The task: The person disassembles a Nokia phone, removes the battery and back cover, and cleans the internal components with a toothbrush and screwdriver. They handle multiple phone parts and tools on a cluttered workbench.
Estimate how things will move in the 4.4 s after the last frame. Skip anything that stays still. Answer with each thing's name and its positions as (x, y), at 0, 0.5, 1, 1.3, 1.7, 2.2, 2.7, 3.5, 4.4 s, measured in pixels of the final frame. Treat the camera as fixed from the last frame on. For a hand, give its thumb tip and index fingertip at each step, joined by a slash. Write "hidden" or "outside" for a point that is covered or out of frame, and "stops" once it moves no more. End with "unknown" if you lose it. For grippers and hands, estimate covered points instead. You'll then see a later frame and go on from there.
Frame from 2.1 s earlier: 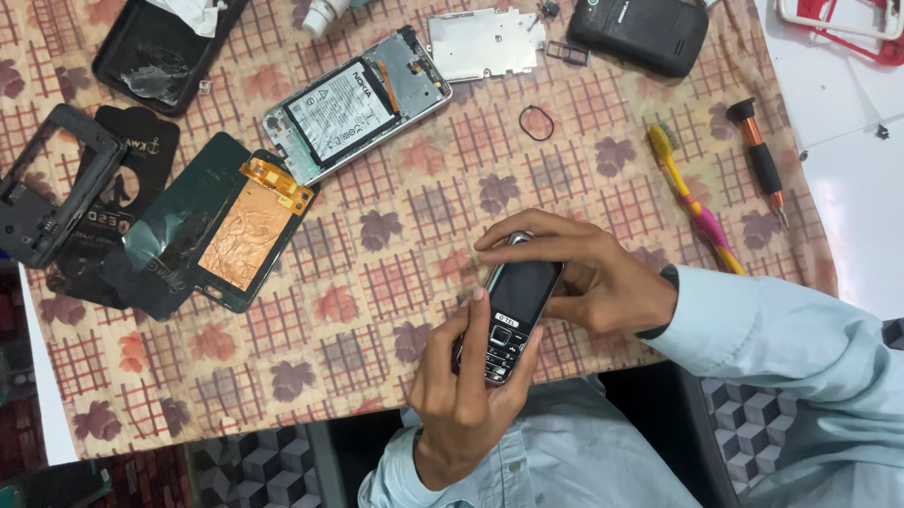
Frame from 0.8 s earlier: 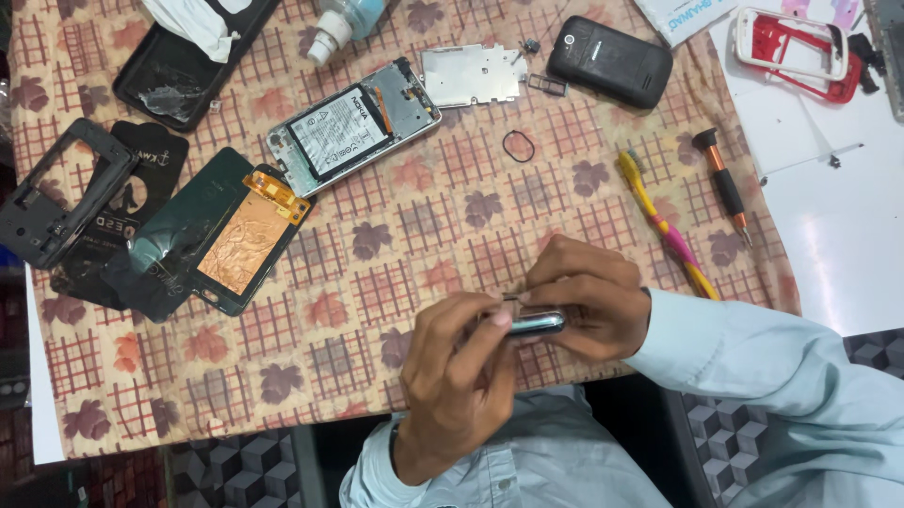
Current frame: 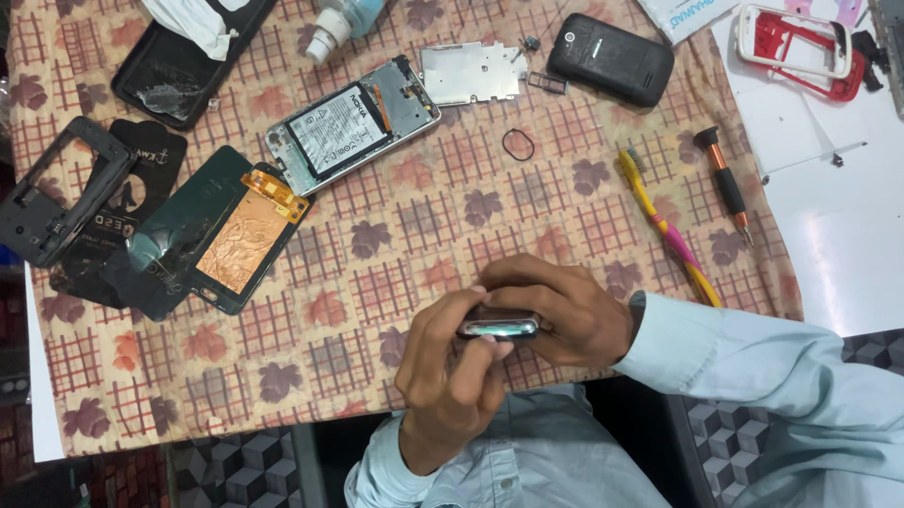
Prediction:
black keypad phone with silver trim: (500, 326) (491, 316) (487, 333) (484, 331) (484, 331) (494, 304) (482, 294) (481, 288) (505, 356)
left hand: (503, 324)/(486, 331) (489, 322)/(496, 325) (556, 334)/(498, 334) (550, 333)/(486, 349) (546, 327)/(486, 346) (491, 306)/(461, 306) (467, 312)/(448, 308) (453, 309)/(451, 300) (526, 352)/(496, 309)
right hand: (498, 326)/(492, 293) (501, 324)/(488, 289) (498, 362)/(478, 305) (494, 362)/(477, 302) (494, 361)/(473, 302) (495, 332)/(490, 280) (510, 305)/(519, 268) (505, 296)/(520, 254) (506, 365)/(547, 339)

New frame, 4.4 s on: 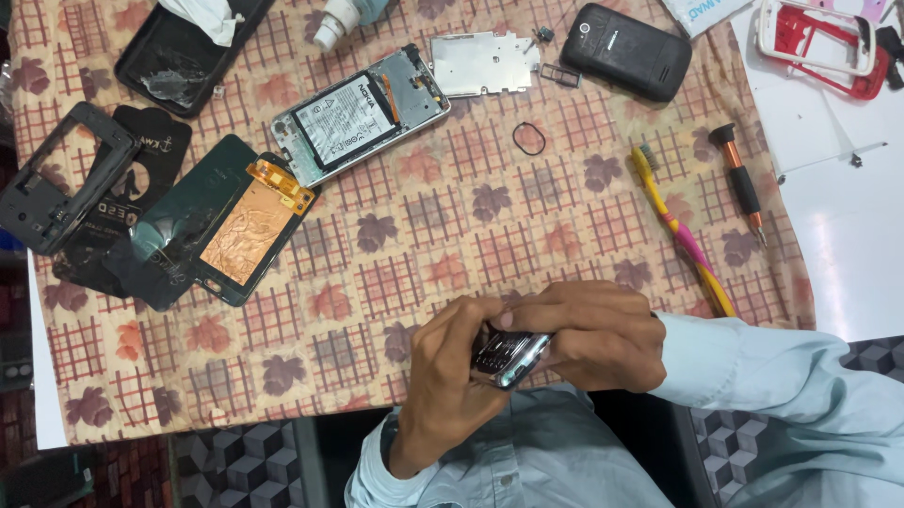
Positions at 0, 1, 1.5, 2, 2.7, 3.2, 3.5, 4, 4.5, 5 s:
black keypad phone with silver trim: (508, 356) (509, 359) (510, 351) (509, 332) (502, 338) (503, 345) (504, 345) (504, 338) (491, 345) (496, 345)
left hand: (530, 352)/(500, 308) (537, 364)/(516, 306) (548, 379)/(525, 294) (540, 348)/(514, 291) (541, 352)/(517, 299) (544, 358)/(521, 300) (553, 361)/(528, 303) (480, 354)/(511, 298) (473, 377)/(498, 299) (474, 382)/(504, 301)
right hand: (510, 365)/(553, 340) (492, 389)/(537, 355) (495, 381)/(544, 346) (502, 377)/(555, 356) (526, 361)/(563, 362) (512, 359)/(560, 350) (527, 341)/(568, 340) (511, 362)/(553, 318) (507, 365)/(551, 329) (508, 365)/(556, 312)

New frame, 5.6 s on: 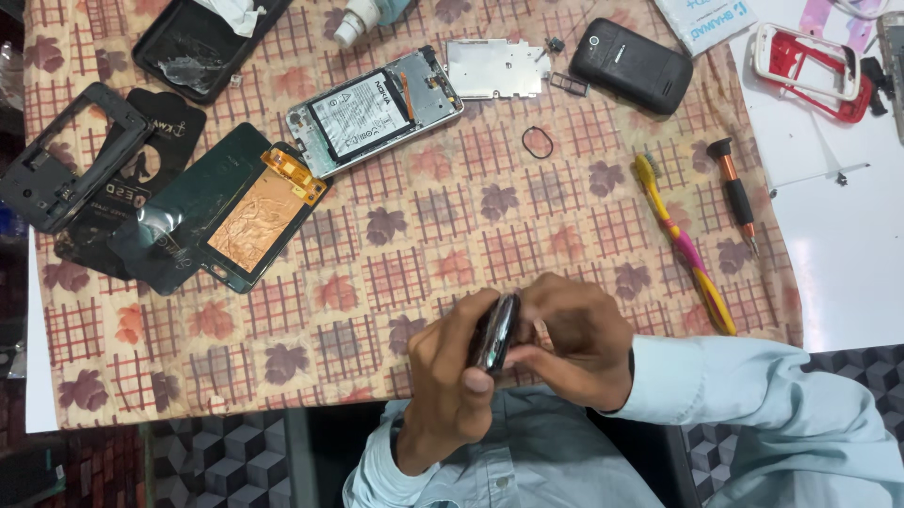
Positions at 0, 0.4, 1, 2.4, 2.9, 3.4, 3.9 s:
black keypad phone with silver trim: (494, 334) (474, 315) (441, 319) (513, 305) (527, 307) (520, 303) (512, 302)
left hand: (475, 366)/(499, 294) (469, 357)/(461, 270) (446, 340)/(403, 265) (500, 348)/(471, 334) (502, 378)/(499, 313) (499, 367)/(495, 314) (494, 367)/(491, 315)
right hand: (511, 356)/(536, 308) (491, 360)/(486, 287) (477, 368)/(456, 306) (548, 310)/(524, 213) (526, 328)/(554, 223) (516, 331)/(544, 229) (510, 331)/(534, 235)

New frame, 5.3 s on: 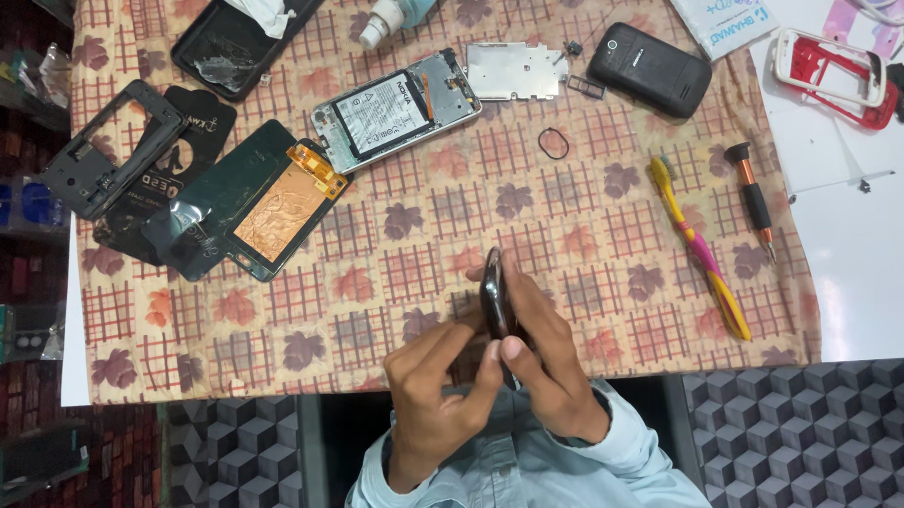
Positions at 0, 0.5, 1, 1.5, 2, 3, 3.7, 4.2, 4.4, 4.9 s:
black keypad phone with silver trim: (499, 310) (487, 317) (478, 321) (470, 323) (469, 326) (476, 344) (478, 342) (477, 347) (480, 350) (497, 370)
left hand: (497, 341)/(483, 321) (483, 335)/(464, 288) (469, 339)/(454, 285) (453, 317)/(454, 289) (439, 296)/(440, 286) (478, 340)/(447, 317) (489, 344)/(452, 329) (489, 347)/(461, 337) (494, 364)/(469, 349) (477, 374)/(467, 353)
right hand: (507, 340)/(508, 258) (489, 364)/(487, 270) (480, 359)/(475, 282) (475, 359)/(471, 280) (477, 365)/(468, 285) (493, 381)/(461, 298) (498, 378)/(464, 296) (500, 382)/(459, 305) (497, 381)/(455, 306) (546, 417)/(481, 349)

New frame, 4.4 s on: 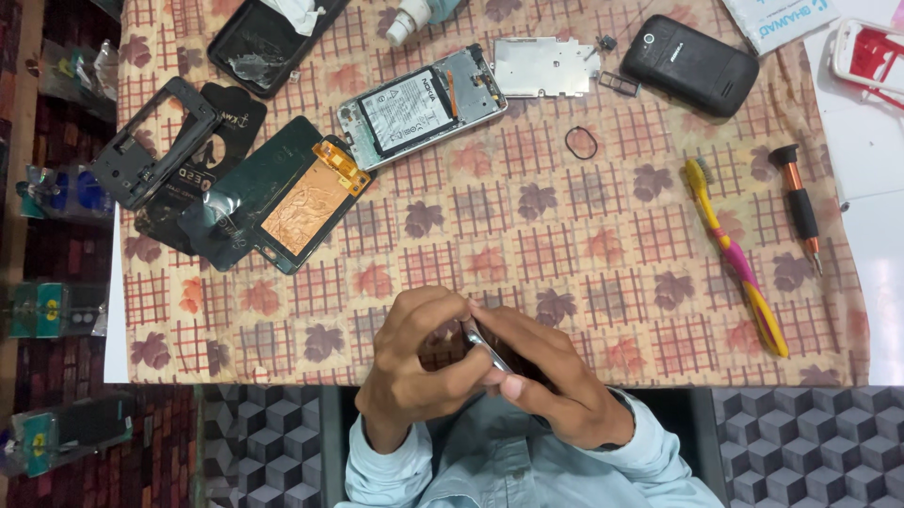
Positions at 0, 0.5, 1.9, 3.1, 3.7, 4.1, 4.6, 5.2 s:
black keypad phone with silver trim: (494, 354) (510, 376) (534, 378) (515, 385) (495, 387) (485, 375) (472, 380) (472, 356)
left hand: (509, 368)/(483, 353) (491, 377)/(481, 357) (526, 394)/(510, 353) (544, 466)/(461, 388) (565, 418)/(470, 369) (526, 366)/(473, 368) (476, 370)/(435, 367) (477, 345)/(452, 340)
right hand: (511, 386)/(472, 307) (557, 429)/(494, 354) (509, 376)/(516, 344) (515, 381)/(527, 354) (494, 410)/(493, 358) (490, 376)/(490, 342) (486, 418)/(484, 325) (504, 376)/(465, 336)

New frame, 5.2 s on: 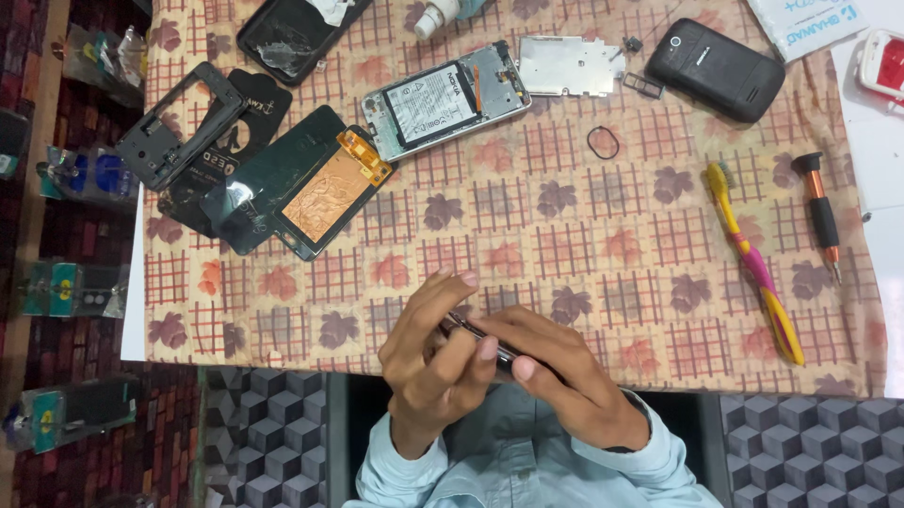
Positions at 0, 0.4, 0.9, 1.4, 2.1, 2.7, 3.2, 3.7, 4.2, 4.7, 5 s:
black keypad phone with silver trim: (489, 344) (505, 326) (496, 330) (496, 331) (498, 333) (497, 335) (502, 336) (515, 343) (528, 354) (537, 363) (538, 360)
left hand: (495, 333)/(470, 327) (504, 354)/(464, 326) (504, 342)/(474, 335) (504, 340)/(467, 331) (494, 335)/(478, 324) (489, 341)/(471, 332) (519, 368)/(474, 329) (504, 347)/(480, 323) (540, 390)/(506, 333) (553, 378)/(524, 343) (554, 363)/(529, 345)
right hand: (520, 366)/(481, 325) (545, 351)/(505, 303) (534, 358)/(495, 306) (532, 357)/(497, 307) (527, 356)/(492, 308) (528, 356)/(492, 311) (527, 354)/(492, 313) (520, 358)/(493, 311) (544, 376)/(503, 329) (582, 360)/(533, 346) (560, 351)/(544, 351)

